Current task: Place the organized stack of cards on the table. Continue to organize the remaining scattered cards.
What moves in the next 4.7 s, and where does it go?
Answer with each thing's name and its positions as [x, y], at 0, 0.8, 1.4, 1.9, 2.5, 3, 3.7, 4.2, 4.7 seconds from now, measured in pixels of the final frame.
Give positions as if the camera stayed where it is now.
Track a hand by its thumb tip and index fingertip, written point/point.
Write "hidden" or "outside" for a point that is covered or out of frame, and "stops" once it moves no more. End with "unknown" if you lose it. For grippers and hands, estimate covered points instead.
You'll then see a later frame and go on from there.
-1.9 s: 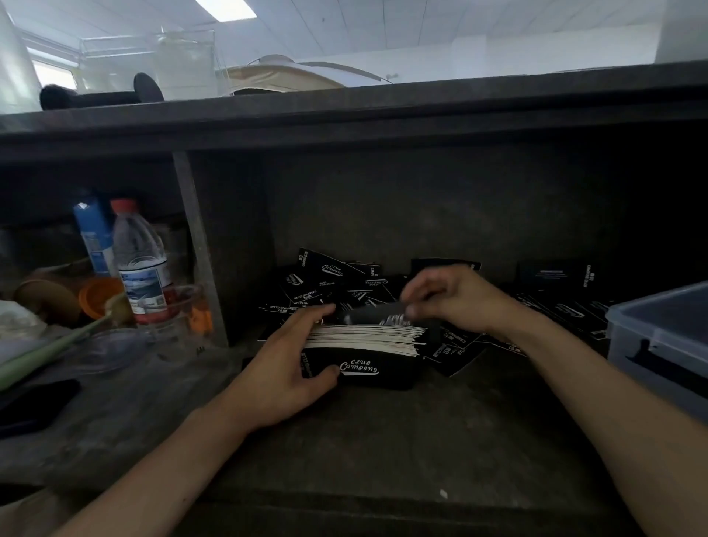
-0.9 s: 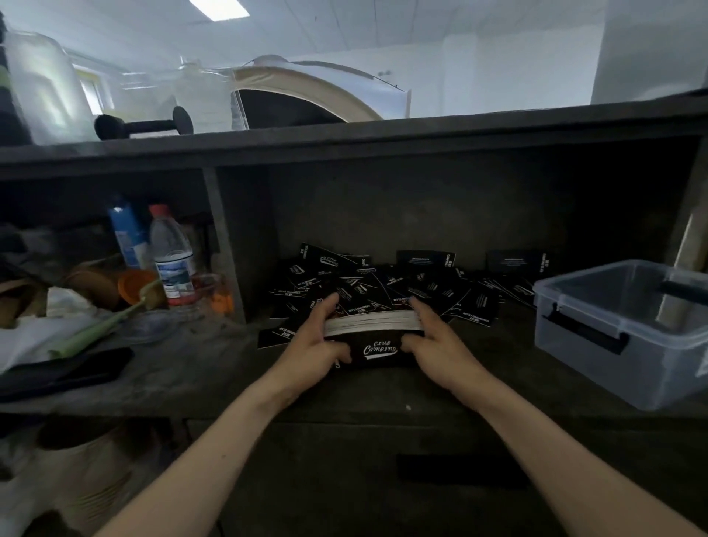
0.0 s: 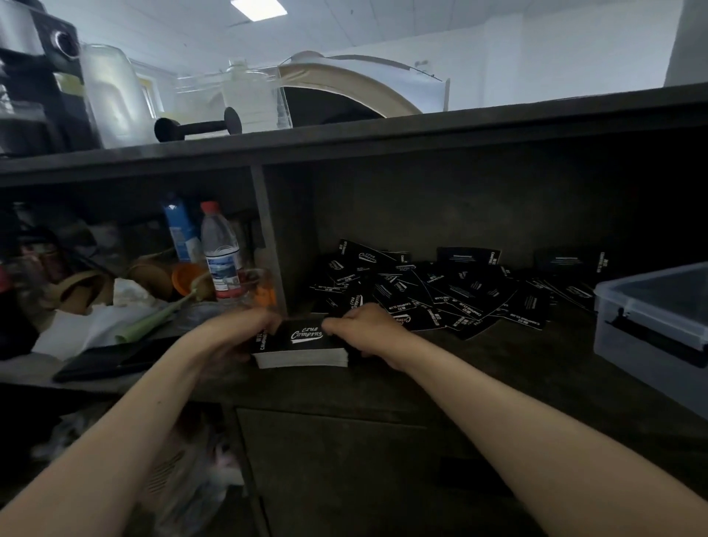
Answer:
thick stack of black cards: [302, 343] [289, 338] [289, 326] [275, 330] stops
thin stack of black cards: hidden hidden hidden hidden [447, 266] [432, 309] [426, 311] [428, 304] [434, 316]
black card with white logo: hidden hidden hidden hidden hidden hidden [462, 235] [425, 280] hidden
left hand: [277, 325]/[278, 323] [283, 358]/[289, 313] [286, 345]/[286, 300] [402, 301]/[402, 283] [407, 287]/[399, 265] [406, 302]/[421, 296] [405, 308]/[412, 301] [408, 305]/[410, 292] [409, 320]/[420, 304]
right hand: [320, 323]/[331, 337] [344, 308]/[335, 316] [377, 328]/[356, 320] [443, 290]/[463, 278] [457, 254]/[454, 255] [467, 291]/[503, 289] [469, 250]/[472, 248] [453, 282]/[435, 275] [460, 305]/[477, 289]

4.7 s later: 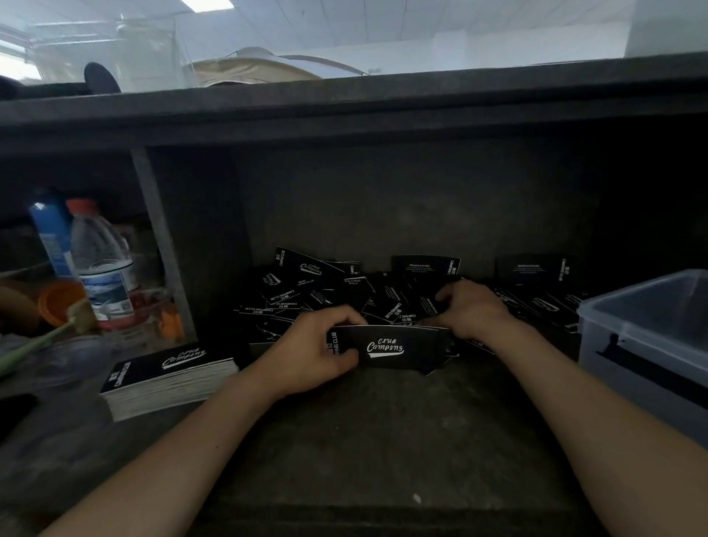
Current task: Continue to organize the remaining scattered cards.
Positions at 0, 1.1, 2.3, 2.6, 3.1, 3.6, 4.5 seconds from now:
black card with white logo: hidden hidden hidden [470, 309] [404, 269] [381, 317] hidden
left hand: [356, 352]/[369, 332] [359, 353]/[358, 335] [360, 356]/[364, 340] [360, 355]/[364, 341] [362, 355]/[360, 334] [356, 342]/[358, 298] [362, 356]/[375, 342]
right hand: [419, 327]/[437, 306] [421, 266]/[416, 246] [454, 316]/[476, 295] [466, 276]/[475, 264] [430, 277]/[431, 271] [418, 321]/[403, 321] [436, 296]/[445, 284]

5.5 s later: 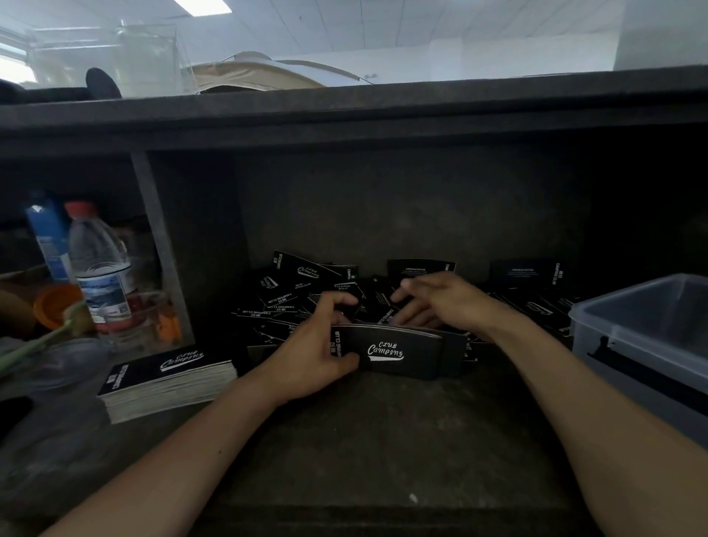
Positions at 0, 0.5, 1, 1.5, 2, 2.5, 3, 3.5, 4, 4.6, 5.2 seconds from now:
black card with white logo: hidden [428, 306] [433, 281] [415, 286] hidden hidden hidden hidden hidden hidden hidden
left hand: [359, 357]/[357, 304] [363, 355]/[360, 339] [364, 357]/[361, 344] [364, 355]/[358, 309] [359, 355]/[368, 324] [361, 355]/[372, 338] [361, 356]/[367, 342] [363, 353]/[358, 336] [360, 354]/[360, 304] [360, 357]/[372, 338] [362, 356]/[364, 330]
right hand: [400, 284]/[393, 304] [435, 303]/[438, 289] [445, 267]/[439, 260] [419, 275]/[423, 275] [422, 296]/[416, 293] [456, 324]/[418, 310] [423, 329]/[417, 308] [428, 302]/[423, 298] [398, 301]/[385, 302] [406, 327]/[413, 311] [406, 316]/[395, 309]

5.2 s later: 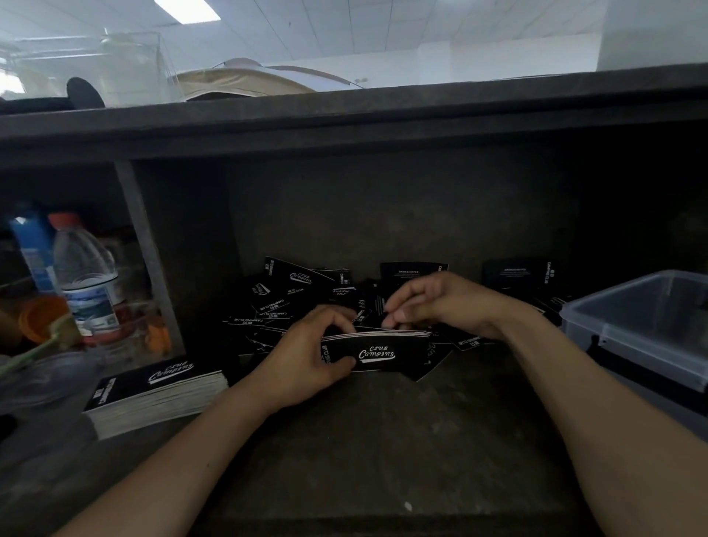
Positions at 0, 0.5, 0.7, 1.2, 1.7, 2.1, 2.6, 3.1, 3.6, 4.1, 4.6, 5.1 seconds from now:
thin stack of black cards: [375, 352] [374, 349] [373, 351] [374, 350] [372, 350] [373, 350] [373, 350] [374, 351] [374, 351] [374, 351] [373, 351] [366, 336]
black card with white logo: hidden hidden hidden [421, 287] [396, 279] [403, 270] hidden hidden hidden hidden hidden hidden
black card with white logo: hidden hidden hidden hidden hidden hidden hidden hidden hidden [415, 273] [410, 279] [394, 298]
left hand: [355, 362]/[356, 335] [353, 349]/[368, 333] [350, 350]/[367, 338] [346, 348]/[365, 337] [350, 361]/[359, 333] [350, 363]/[357, 337] [354, 362]/[344, 291] [352, 360]/[365, 333] [352, 360]/[361, 351] [353, 361]/[358, 350] [351, 360]/[357, 334] [345, 346]/[346, 287]
right hand: [398, 320]/[387, 314] [431, 309]/[442, 309] [419, 331]/[424, 306] [429, 293]/[449, 295] [427, 267]/[424, 271] [426, 275]/[410, 267] [376, 294]/[373, 302] [426, 311]/[430, 296] [418, 323]/[426, 311] [433, 270]/[427, 268] [415, 296]/[431, 238] [423, 293]/[412, 290]

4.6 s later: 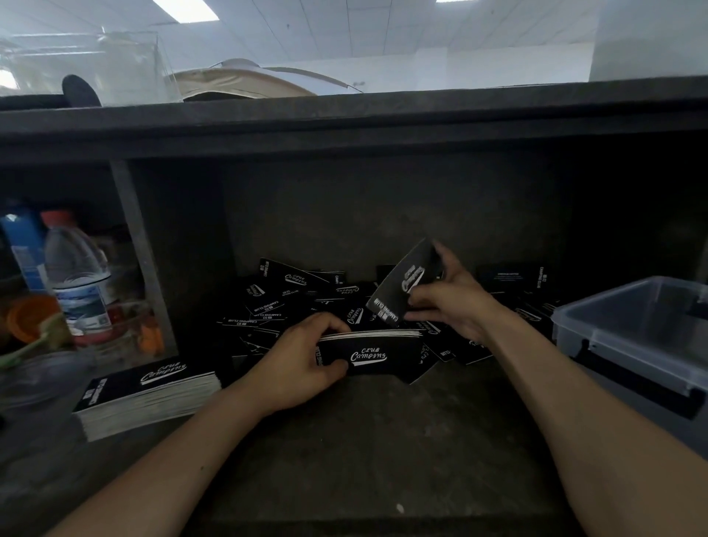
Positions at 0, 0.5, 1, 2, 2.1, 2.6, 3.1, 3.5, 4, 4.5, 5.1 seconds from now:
thin stack of black cards: [367, 353] [360, 339] [363, 350] [370, 355] [371, 356] [371, 357] [370, 357] [369, 351] [368, 351] [368, 354] [367, 357]
black card with white logo: [405, 282] [388, 301] hidden hidden hidden hidden hidden hidden hidden hidden hidden
black card with white logo: hidden hidden [410, 294] [371, 323] hidden hidden hidden hidden hidden hidden hidden
black card with white logo: hidden hidden hidden hidden hidden hidden hidden [408, 321] [362, 320] hidden hidden
left hand: [345, 362]/[351, 336] [339, 348]/[341, 289] [343, 358]/[353, 344] [343, 360]/[339, 294] [343, 360]/[349, 297] [343, 362]/[354, 352] [342, 362]/[351, 356] [342, 358]/[353, 350] [340, 361]/[330, 328] [338, 356]/[349, 339] [335, 357]/[346, 348]
right hand: [409, 299]/[426, 241] [418, 296]/[406, 293] [408, 308]/[418, 308] [383, 313]/[378, 314] [389, 297]/[378, 301] [412, 316]/[406, 316] [415, 328]/[398, 315] [419, 332]/[400, 314] [379, 319]/[375, 312] [428, 338]/[456, 323] [424, 305]/[424, 310]

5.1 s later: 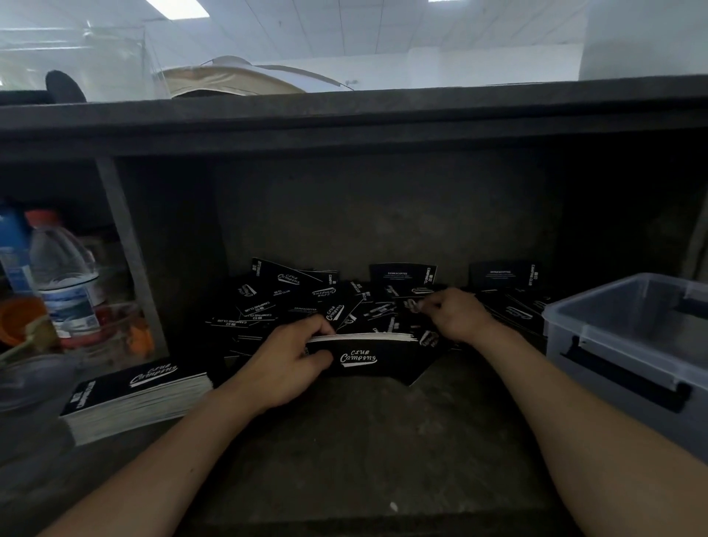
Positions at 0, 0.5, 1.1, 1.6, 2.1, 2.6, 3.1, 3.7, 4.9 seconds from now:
black card with white logo: hidden hidden hidden [406, 278] [387, 301] [376, 306] [379, 316] hidden hidden
black card with white logo: hidden hidden hidden hidden hidden hidden hidden [417, 313] [375, 304]
left hand: [328, 357]/[339, 347] [328, 358]/[338, 350] [333, 358]/[336, 350] [329, 352]/[333, 349] [333, 353]/[323, 337] [331, 351]/[336, 322] [332, 351]/[358, 316] [331, 354]/[341, 336] [333, 361]/[322, 283]
right hand: [417, 303]/[417, 309] [421, 355]/[410, 324] [425, 352]/[413, 321] [406, 292]/[425, 220] [401, 290]/[401, 281] [418, 295]/[402, 300] [417, 307]/[399, 298] [419, 331]/[415, 303] [401, 292]/[389, 286]

